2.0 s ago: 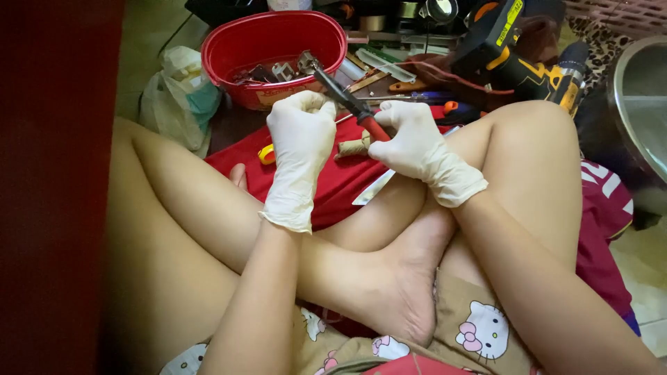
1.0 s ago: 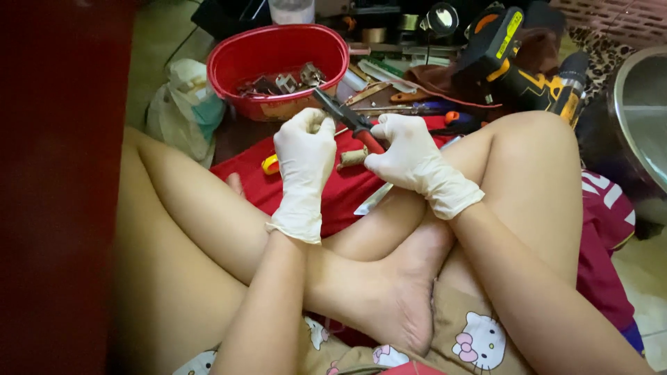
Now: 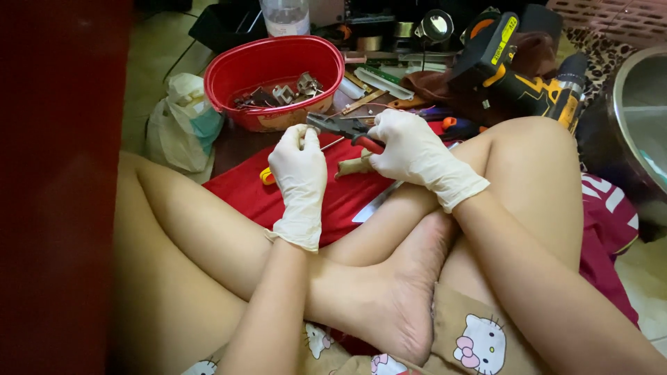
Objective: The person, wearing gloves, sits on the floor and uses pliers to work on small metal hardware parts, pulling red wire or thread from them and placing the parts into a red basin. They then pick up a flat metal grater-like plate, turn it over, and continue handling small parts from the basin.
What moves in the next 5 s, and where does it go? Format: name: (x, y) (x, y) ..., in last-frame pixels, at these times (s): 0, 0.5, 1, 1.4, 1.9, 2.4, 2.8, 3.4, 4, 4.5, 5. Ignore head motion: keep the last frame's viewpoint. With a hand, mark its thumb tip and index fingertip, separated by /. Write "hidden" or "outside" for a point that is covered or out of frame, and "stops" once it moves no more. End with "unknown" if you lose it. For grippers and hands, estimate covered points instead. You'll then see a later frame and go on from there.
thin red wire: (365, 105) (299, 76) (312, 78) (312, 83) (311, 80) (318, 82) (336, 117) (335, 129) (339, 125) stops
left hand: (311, 133)/(314, 131) (270, 127)/(277, 124) (273, 118)/(281, 115) (287, 113)/(284, 111) (285, 113)/(284, 117) (291, 112)/(286, 113) (324, 127)/(319, 137) (334, 135)/(330, 143) (343, 132)/(340, 136) stops
right hand: (371, 160)/(375, 149) (374, 149)/(372, 135) (375, 154)/(370, 143) (382, 156)/(371, 143) (381, 159)/(371, 147) (369, 152)/(371, 138) (334, 124)/(331, 103) (338, 128)/(322, 120) (341, 127)/(333, 124) (343, 126)/(337, 128) (345, 125)/(340, 130)

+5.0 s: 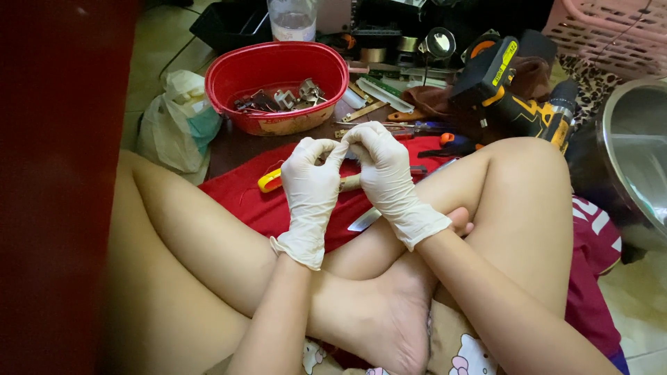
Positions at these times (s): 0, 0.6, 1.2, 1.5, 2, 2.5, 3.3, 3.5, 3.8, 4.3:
thin red wire: (345, 140) (346, 136) (448, 99) (419, 118) (436, 97) (449, 85) (363, 135) (337, 117) (350, 50) (369, 56)
left hand: (348, 147)/(341, 151) (342, 144)/(342, 143) (344, 152)/(349, 154) (343, 145)/(349, 148) (353, 151)/(357, 162) (359, 160)/(356, 160) (344, 149)/(340, 159) (333, 142)/(339, 156) (318, 136)/(335, 144) (345, 134)/(356, 140)
right hand: (347, 141)/(343, 146) (351, 137)/(345, 137) (365, 125)/(360, 125) (354, 135)/(349, 128) (359, 126)/(356, 118) (387, 113)/(390, 100) (377, 119)/(377, 107) (371, 123)/(360, 109) (345, 142)/(353, 130) (335, 162)/(335, 133)

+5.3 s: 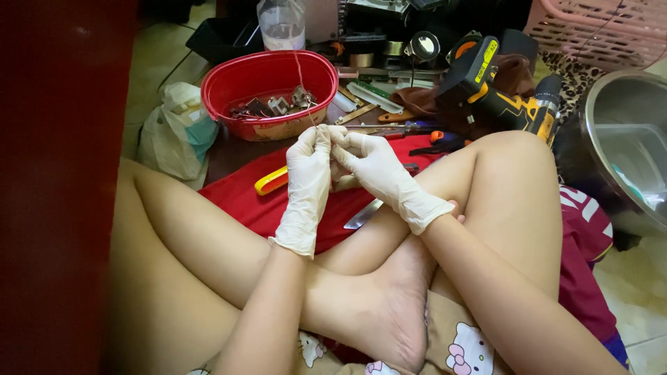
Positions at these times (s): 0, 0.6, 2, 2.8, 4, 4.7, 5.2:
thin red wire: (298, 68) (297, 68) (291, 75) (295, 72) (288, 71) (294, 77) (277, 76)
left hand: (325, 129)/(341, 142) (318, 122)/(337, 137) (315, 125)/(333, 137) (320, 122)/(336, 134) (317, 121)/(332, 128) (321, 123)/(333, 124) (286, 113)/(305, 107)
right hand: (327, 152)/(325, 155) (330, 152)/(334, 159) (330, 162)/(332, 163) (328, 163)/(331, 160) (330, 159)/(334, 158) (333, 158)/(337, 155) (357, 117)/(342, 130)

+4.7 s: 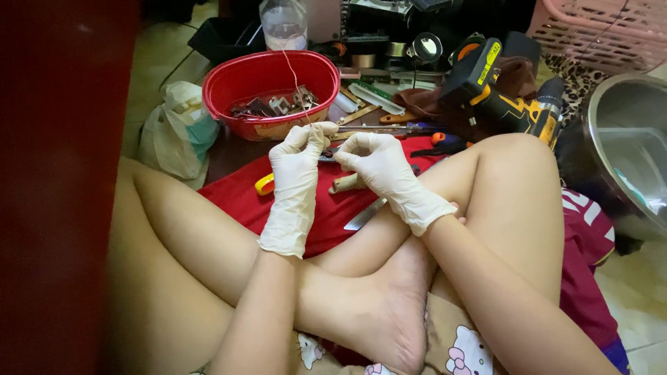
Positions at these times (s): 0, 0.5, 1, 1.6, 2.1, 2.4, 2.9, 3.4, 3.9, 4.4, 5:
thin red wire: (295, 78) (278, 77) (368, 225) (408, 94) (416, 126) (467, 119) (487, 126) (440, 108) (281, 129) (301, 114) (312, 135)
left hand: (322, 124)/(334, 125) (286, 114)/(306, 108) (345, 134)/(362, 142) (364, 144)/(373, 161) (328, 126)/(338, 136) (341, 133)/(349, 144) (268, 110)/(315, 114) (348, 139)/(366, 137) (333, 132)/(364, 139) (331, 129)/(354, 126) (351, 133)/(359, 161)
right hand: (334, 160)/(338, 157) (358, 119)/(343, 132) (365, 122)/(346, 114) (378, 115)/(371, 114) (440, 97)/(406, 92) (452, 100)/(430, 95) (456, 96)/(426, 92) (423, 108)/(391, 114) (446, 98)/(414, 96) (392, 123)/(377, 109) (366, 146)/(353, 150)

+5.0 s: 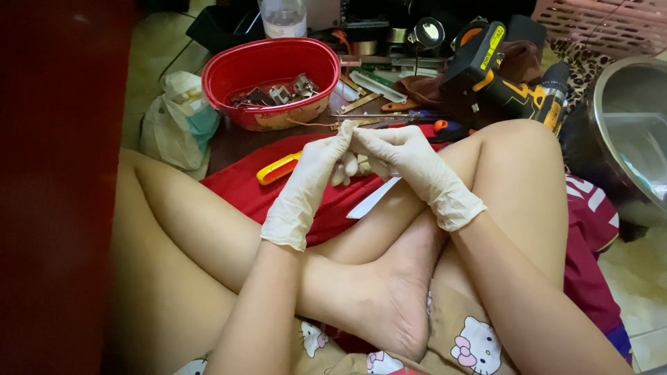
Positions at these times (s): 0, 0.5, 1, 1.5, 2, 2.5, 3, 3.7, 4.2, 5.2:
thin red wire: (310, 124) (304, 79) (292, 70) (261, 71) (386, 131) (386, 145) (375, 154) (387, 235) stops
left hand: (350, 122)/(359, 151) (294, 108)/(351, 106) (294, 105)/(324, 102) (264, 107)/(306, 123) (302, 112)/(310, 102) (335, 126)/(346, 125) (343, 122)/(362, 140) (330, 115)/(347, 120) stops
right hand: (365, 134)/(352, 139) (358, 135)/(349, 137) (410, 97)/(401, 87) (427, 93)/(414, 90) (385, 112)/(377, 112) (379, 113)/(367, 113) (392, 114)/(376, 114) (356, 151)/(351, 158) (350, 157)/(351, 165) (355, 155)/(354, 164)

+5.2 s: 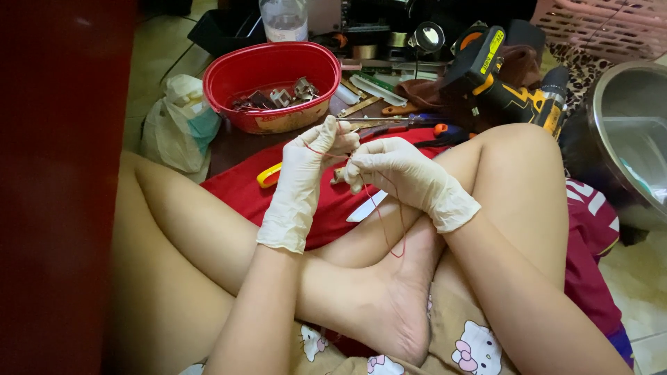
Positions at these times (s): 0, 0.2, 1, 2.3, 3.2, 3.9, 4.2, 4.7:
thin red wire: (389, 240) (389, 240) (365, 240) (360, 220) (354, 209) (346, 223) (339, 217) (341, 219)
left hand: (330, 118)/(344, 126) (344, 128)/(342, 124) (330, 121)/(330, 118) (327, 119)/(334, 125) (356, 127)/(363, 145) (367, 145)/(371, 151) (364, 150)/(368, 151) (366, 148)/(365, 144)
right hand: (355, 158)/(354, 167) (353, 161)/(351, 168) (355, 143)/(350, 156) (357, 129)/(352, 133) (361, 130)/(361, 128) (366, 116)/(363, 122) (363, 123)/(364, 133) (365, 122)/(350, 133)

